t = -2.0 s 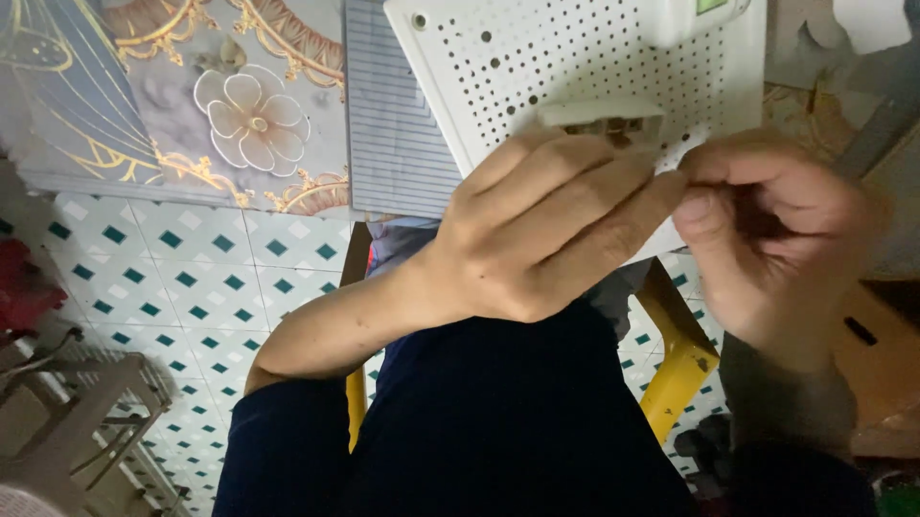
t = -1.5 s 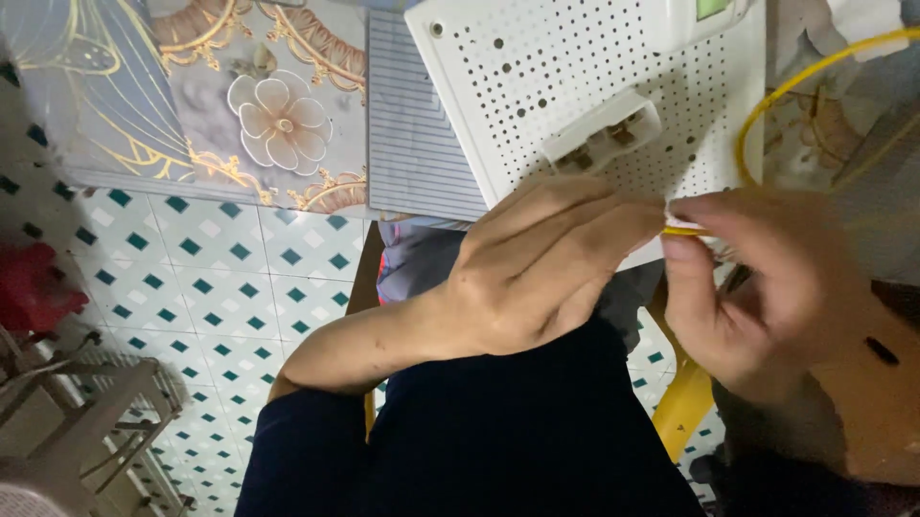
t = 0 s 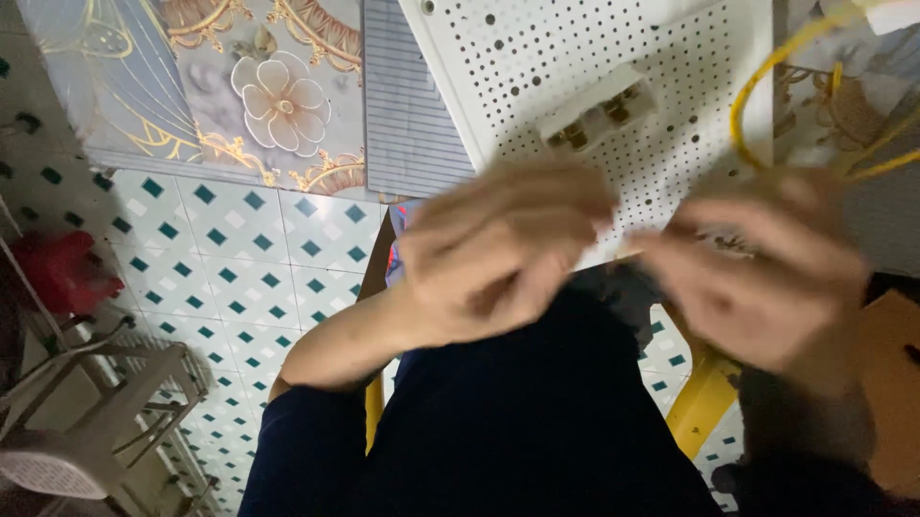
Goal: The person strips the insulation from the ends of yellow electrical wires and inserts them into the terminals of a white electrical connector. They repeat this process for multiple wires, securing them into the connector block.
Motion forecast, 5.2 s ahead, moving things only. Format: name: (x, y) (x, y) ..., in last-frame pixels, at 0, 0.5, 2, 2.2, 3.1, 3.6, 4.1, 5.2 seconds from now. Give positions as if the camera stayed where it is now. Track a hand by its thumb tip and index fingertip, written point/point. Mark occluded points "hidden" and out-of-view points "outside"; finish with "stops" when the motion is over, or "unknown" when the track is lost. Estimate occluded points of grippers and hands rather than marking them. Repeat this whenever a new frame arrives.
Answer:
white electrical connector block: (597, 113) (621, 101) (590, 95) (587, 94) (578, 92) (591, 87) (573, 105) (573, 105)
yellow electrical wire: (747, 93) (674, 78) (652, 159) (658, 162) (665, 175) (651, 137) (702, 174) (726, 228)
left hand: (592, 230)/(598, 236) (621, 155)/(616, 136) (559, 140)/(549, 165) (553, 136)/(545, 166) (548, 132)/(548, 169) (561, 139)/(547, 164) (579, 36)/(593, 15) (727, 208)/(726, 188)
right hand: (659, 229)/(641, 229) (729, 43)/(712, 68) (676, 152)/(664, 167) (676, 159)/(674, 181) (666, 172)/(660, 191) (666, 146)/(655, 126) (725, 169)/(722, 194) (688, 269)/(718, 246)

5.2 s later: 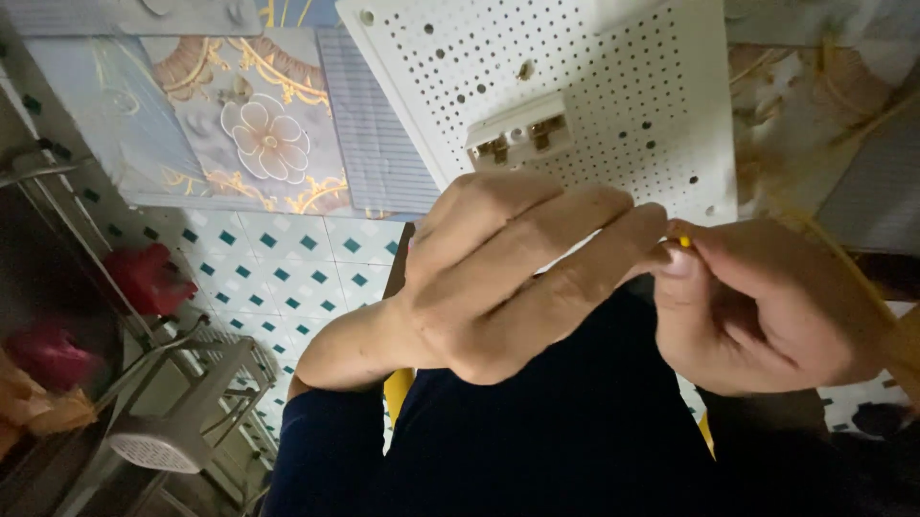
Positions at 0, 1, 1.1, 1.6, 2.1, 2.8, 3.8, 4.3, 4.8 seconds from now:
white electrical connector block: (519, 132) (543, 206) (542, 222) (577, 255) (594, 251) (614, 271) (607, 325) (619, 338) (593, 358)
yellow electrical wire: (686, 243) (684, 241) (673, 261) (630, 273) (631, 262) (634, 249) (661, 293) (727, 256) (810, 210)
left hand: (660, 233)/(651, 216) (549, 214)/(546, 166) (551, 226)/(546, 181) (589, 253)/(580, 213) (590, 251)/(590, 211) (597, 272)/(614, 229) (621, 312)/(643, 269) (658, 305)/(656, 283) (611, 364)/(640, 310)
right hand: (670, 276)/(695, 254) (680, 263)/(695, 238) (661, 288)/(680, 261) (636, 285)/(659, 276) (638, 293)/(658, 268) (682, 270)/(658, 242) (678, 268)/(690, 273) (673, 289)/(670, 267) (696, 289)/(691, 295)

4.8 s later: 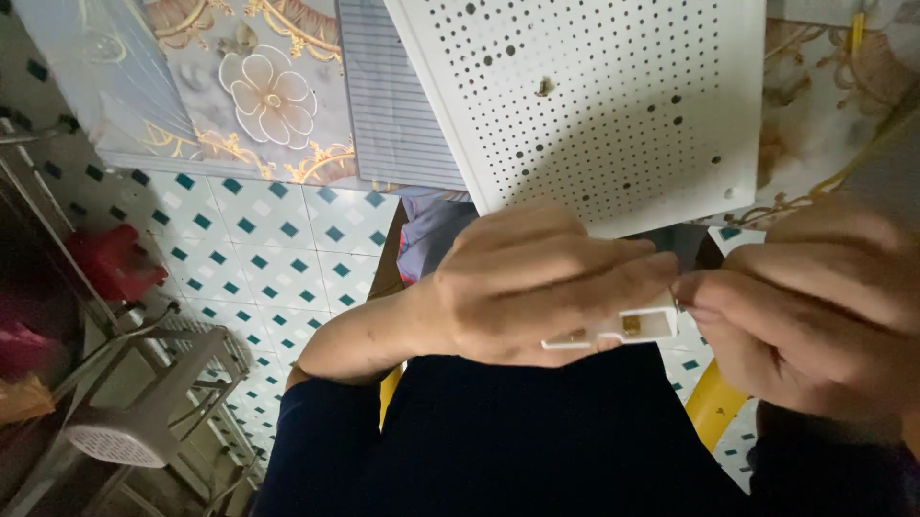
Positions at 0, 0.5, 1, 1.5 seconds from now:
white electrical connector block: (618, 327) (630, 322) (628, 318) (629, 303)
yellow electrical wire: (822, 190) (803, 198) (819, 171) (837, 143)
left hand: (631, 336)/(662, 282) (669, 296)/(662, 269) (666, 293)/(673, 258) (667, 278)/(660, 260)
right hand: (703, 270)/(700, 275) (697, 272)/(696, 285) (717, 238)/(708, 245) (707, 259)/(691, 253)

